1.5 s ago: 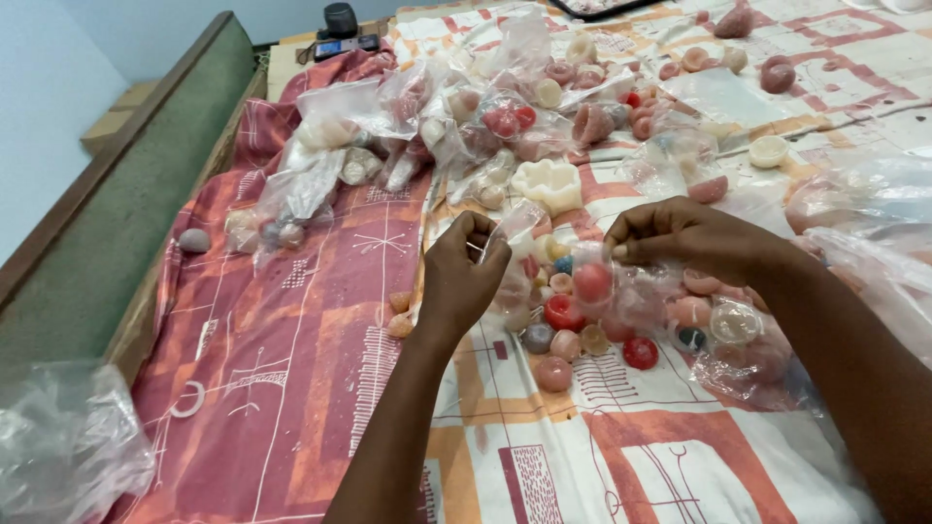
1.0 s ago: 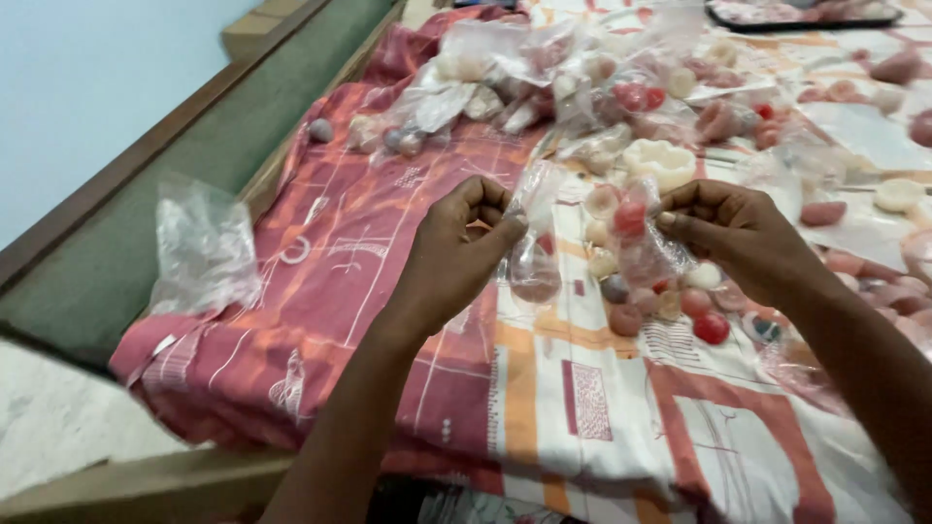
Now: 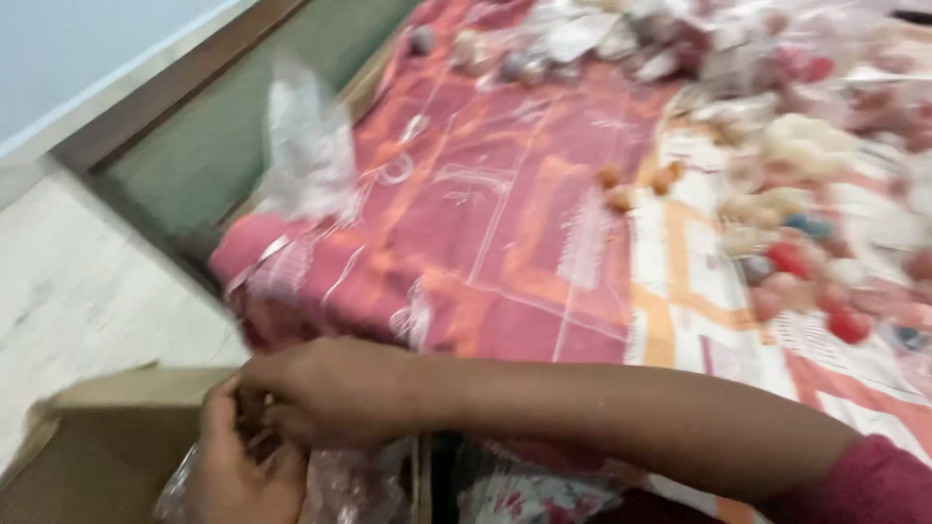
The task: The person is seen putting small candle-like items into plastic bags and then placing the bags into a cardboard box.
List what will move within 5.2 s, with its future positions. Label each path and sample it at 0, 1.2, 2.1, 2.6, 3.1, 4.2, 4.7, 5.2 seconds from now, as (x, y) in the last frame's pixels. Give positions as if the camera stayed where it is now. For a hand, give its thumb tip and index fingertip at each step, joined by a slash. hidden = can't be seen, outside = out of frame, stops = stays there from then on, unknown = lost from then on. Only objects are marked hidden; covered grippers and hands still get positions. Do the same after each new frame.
zip bag of pink and cream candles: hidden outside (831, 220) (817, 222) (821, 251) hidden hidden hidden
left hand: (296, 422)/(262, 377) (887, 272)/(885, 254) (866, 200)/(827, 178) (825, 176)/(816, 168) (790, 169)/(809, 190) (639, 163)/(642, 160) (649, 162)/(639, 150) (640, 151)/(629, 149)
right hand: (263, 423)/(244, 394) outside (894, 188)/(873, 182) (878, 197)/(852, 182) (906, 184)/(856, 194) (850, 212)/(844, 204) (794, 221)/(788, 213) (711, 94)/(732, 56)

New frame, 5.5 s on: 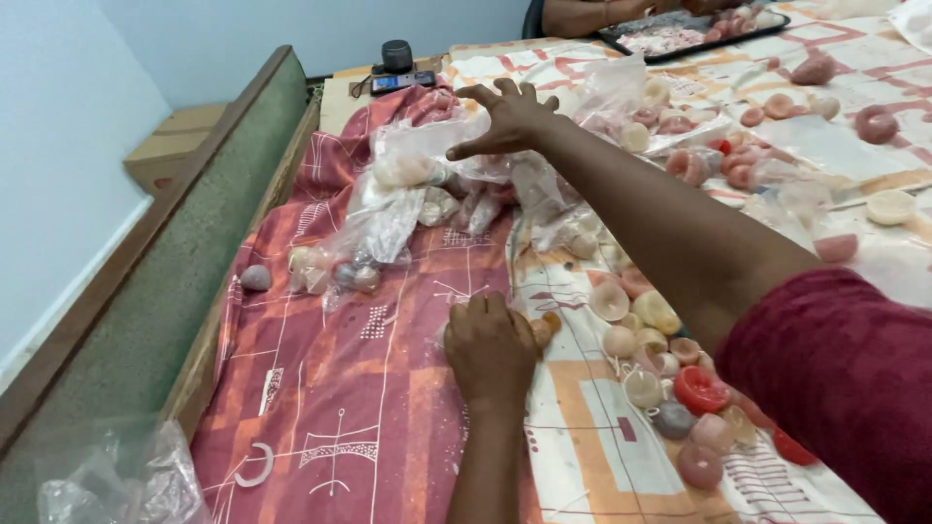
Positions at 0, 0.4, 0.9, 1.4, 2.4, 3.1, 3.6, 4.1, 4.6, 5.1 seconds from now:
zip bag of large pink candles: (489, 150) (490, 173) (555, 279) (573, 331) (573, 331) (573, 331) (573, 331) (575, 337) (671, 413) (603, 381)
zip bag of white candles: (412, 157) (412, 157) (412, 157) (412, 166) (474, 253) (470, 251) (473, 228) (482, 234) stops
clear bag with blue candle: hidden hidden (569, 176) (569, 176) (569, 176) (554, 186) (578, 193) (611, 201) stops
left hand: (508, 311)/(497, 311) (502, 310)/(493, 315) (499, 288)/(461, 260) (490, 305)/(465, 272) (484, 316)/(456, 253) (474, 311)/(456, 251) (480, 304)/(460, 251) (487, 303)/(465, 250) (672, 352)/(660, 329) (580, 332)/(573, 304)
right hand: (453, 161)/(460, 91) (484, 189)/(472, 144) (572, 299)/(523, 253) (419, 192)/(410, 135) (446, 140)/(445, 143) (510, 199)/(532, 148) (594, 186)/(602, 178) (654, 367)/(651, 348) (693, 318)/(667, 291) (698, 361)/(665, 329)

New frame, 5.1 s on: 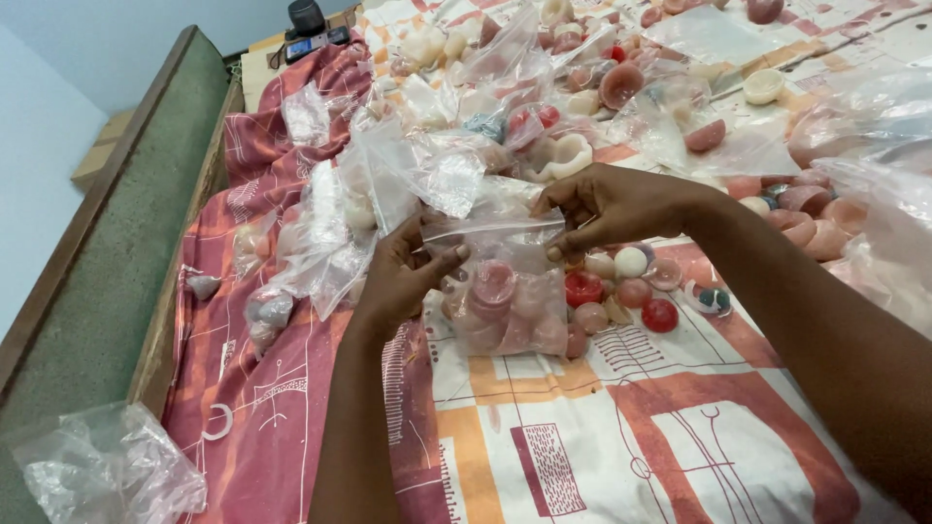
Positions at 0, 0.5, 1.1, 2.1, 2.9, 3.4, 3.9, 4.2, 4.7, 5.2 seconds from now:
zip bag of large pink candles: (502, 291) (499, 299) (451, 328) (314, 464) stops
zip bag of cream and bright pink candles: hidden hidden hidden (490, 232) (490, 258) (493, 263) (494, 256) (494, 259) (484, 262) (472, 280)
left hand: (460, 251)/(456, 229) (433, 266)/(445, 253) (422, 323)/(415, 303) (418, 373)/(392, 351) (463, 242)/(469, 239) (445, 240)/(448, 230) (469, 243)/(457, 224) (459, 238)/(456, 220) (457, 247)/(453, 248) (443, 287)/(441, 269)
right hand: (553, 256)/(534, 235) (543, 237)/(523, 240) (480, 279)/(468, 271) (498, 266)/(480, 218) (506, 189)/(501, 196) (527, 188)/(510, 192) (506, 224)/(491, 182) (508, 212)/(495, 202) (503, 214)/(490, 210) (478, 260)/(471, 247)

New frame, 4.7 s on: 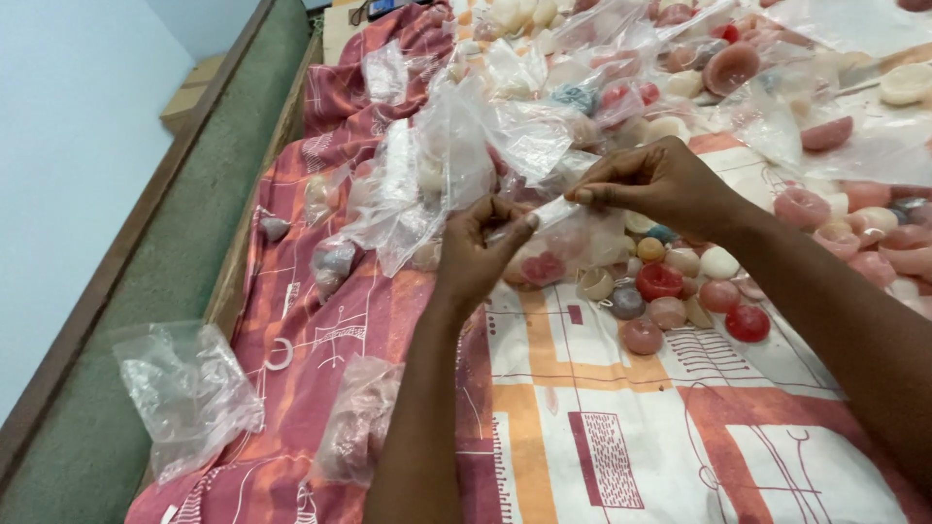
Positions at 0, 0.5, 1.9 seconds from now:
zip bag of cream and bright pink candles: (556, 245) (541, 261) (383, 371)
shiny zip bag of pale candles: (532, 143) (532, 143) (582, 191)
left hand: (532, 224)/(527, 225) (513, 263)/(514, 245) (551, 219)/(525, 182)
right hand: (588, 196)/(573, 190) (552, 241)/(546, 226) (639, 174)/(633, 163)

